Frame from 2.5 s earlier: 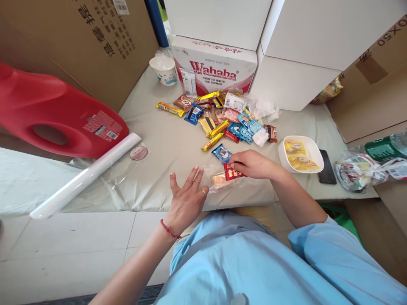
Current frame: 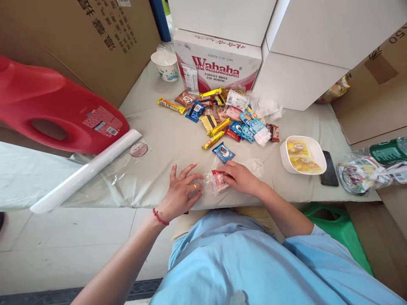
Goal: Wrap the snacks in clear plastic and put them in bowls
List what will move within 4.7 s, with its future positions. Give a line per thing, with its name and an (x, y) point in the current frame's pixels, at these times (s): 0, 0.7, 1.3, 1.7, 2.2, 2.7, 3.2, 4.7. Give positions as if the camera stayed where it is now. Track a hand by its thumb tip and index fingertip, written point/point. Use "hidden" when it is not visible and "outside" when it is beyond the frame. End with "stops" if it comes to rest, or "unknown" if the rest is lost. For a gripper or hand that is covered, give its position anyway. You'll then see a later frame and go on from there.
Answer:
clear plastic wrap sheet: (226, 178) (221, 177) (220, 176) (227, 179) (221, 181) (214, 179) (220, 179) (232, 185)
left hand: (201, 191)/(201, 192) (201, 180)/(200, 181) (215, 195)/(222, 186) (220, 184)/(225, 178) (221, 185)/(224, 182) (200, 175)/(205, 171) (221, 173)/(209, 160) (220, 198)/(225, 181)
right hand: (222, 177)/(215, 173) (220, 173)/(217, 175) (217, 171)/(215, 174) (223, 164)/(223, 153) (223, 179)/(222, 180) (219, 190)/(213, 186) (218, 193)/(207, 189) (249, 203)/(242, 208)

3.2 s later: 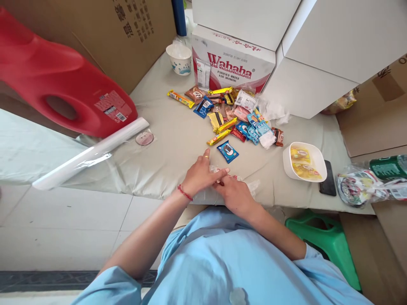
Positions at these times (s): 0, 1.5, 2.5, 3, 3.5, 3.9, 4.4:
red snack packet: hidden (223, 178) (216, 178) (272, 167) (324, 157) (306, 157) (305, 159)
clear plastic wrap sheet: (223, 176) (233, 183) (216, 178) (217, 175) (324, 157) (306, 157) (305, 159)
left hand: (224, 170)/(213, 157) (220, 194)/(227, 179) (220, 204)/(230, 194) (208, 199)/(215, 197) (208, 189)/(212, 187) (206, 190)/(211, 188) (205, 192)/(212, 189)
right hand: (219, 190)/(209, 184) (249, 202)/(242, 206) (219, 171)/(218, 173) (216, 178)/(216, 171) (324, 148)/(321, 143) (312, 148)/(308, 152) (313, 143)/(308, 139)

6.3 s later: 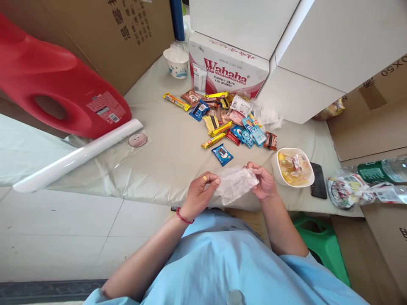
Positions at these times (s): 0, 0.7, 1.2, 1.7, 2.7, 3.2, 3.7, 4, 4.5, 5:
clear plastic wrap sheet: (235, 184) (216, 179) (217, 167) (203, 168) (207, 178) (206, 176) (209, 177) (217, 178) (214, 181) (214, 181)
left hand: (221, 180)/(220, 186) (206, 177)/(204, 180) (184, 163)/(181, 166) (202, 165)/(202, 173) (187, 198)/(181, 192) (197, 168)/(195, 177) (162, 166)/(161, 168) (200, 172)/(201, 164) (196, 171)/(196, 159) (195, 171)/(196, 160)
right hand: (251, 170)/(251, 174) (239, 168)/(236, 168) (253, 168)/(255, 169) (232, 187)/(221, 183) (241, 176)/(240, 177) (213, 164)/(213, 166) (240, 165)/(240, 171) (241, 168)/(240, 173) (256, 147)/(258, 133) (262, 143)/(261, 142)

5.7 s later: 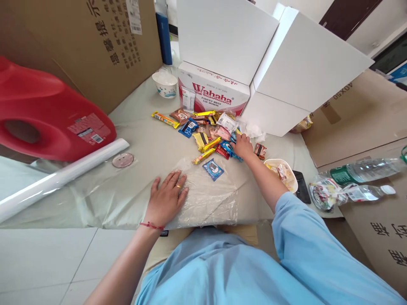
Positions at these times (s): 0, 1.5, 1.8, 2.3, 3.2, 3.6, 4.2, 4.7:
clear plastic wrap sheet: (207, 195) (207, 195) (207, 195) (198, 194) (203, 182) (204, 181) (201, 187) (214, 186)
light blue snack packet: (235, 137) (198, 192) (199, 190) (202, 187) (202, 187) (206, 185) (198, 187) (208, 186)
left hand: (186, 189)/(187, 176) (186, 189)/(190, 176) (174, 193)/(179, 180) (160, 226)/(179, 209) (159, 199)/(169, 190) (198, 191)/(203, 183) (168, 189)/(175, 184) (202, 190)/(205, 188)
right hand: (231, 142)/(236, 137) (201, 192)/(196, 186) (201, 192)/(195, 178) (222, 227)/(215, 200) (220, 162)/(218, 156) (204, 165)/(202, 165) (205, 198)/(193, 195) (208, 205)/(199, 201)

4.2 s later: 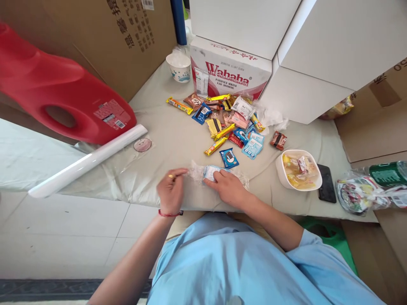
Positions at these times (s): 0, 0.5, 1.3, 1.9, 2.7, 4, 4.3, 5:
clear plastic wrap sheet: (213, 175) (225, 175) (214, 177) (214, 172) (292, 176) (306, 138) stops
light blue snack packet: (210, 174) (220, 174) (214, 177) (214, 172) (292, 176) (306, 138) stops
white square bowl: (299, 170) (299, 170) (299, 170) (299, 170) (299, 170) (302, 164) (307, 139) (307, 139)
left hand: (181, 174)/(188, 169) (214, 178)/(216, 176) (221, 193)/(226, 183) (184, 200)/(190, 195) (199, 187)/(205, 184) stops
right hand: (216, 185)/(205, 181) (219, 193)/(211, 187) (221, 168)/(217, 168) (201, 183)/(205, 174) (296, 166)/(288, 164) (303, 184)/(296, 178) (306, 150)/(301, 147) unknown

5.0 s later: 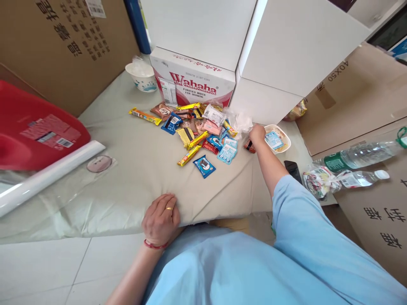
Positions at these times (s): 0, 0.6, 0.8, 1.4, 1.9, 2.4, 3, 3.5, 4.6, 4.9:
clear plastic wrap sheet: hidden (214, 191) (211, 192) (199, 198) (192, 197) (206, 204) (197, 203) (210, 201) stops
white snack packet: (214, 115) (214, 115) (214, 115) (214, 115) (214, 115) (214, 115) (214, 115) (214, 115) (208, 191) (213, 189)
left hand: (173, 204)/(180, 198) (207, 184)/(209, 188) (198, 186)/(194, 192) (187, 186)/(183, 193) (158, 192)/(156, 194) (161, 253)/(174, 247) (180, 189)/(176, 190) (179, 167)/(174, 160) (196, 207)/(191, 181) (176, 215)/(183, 193)

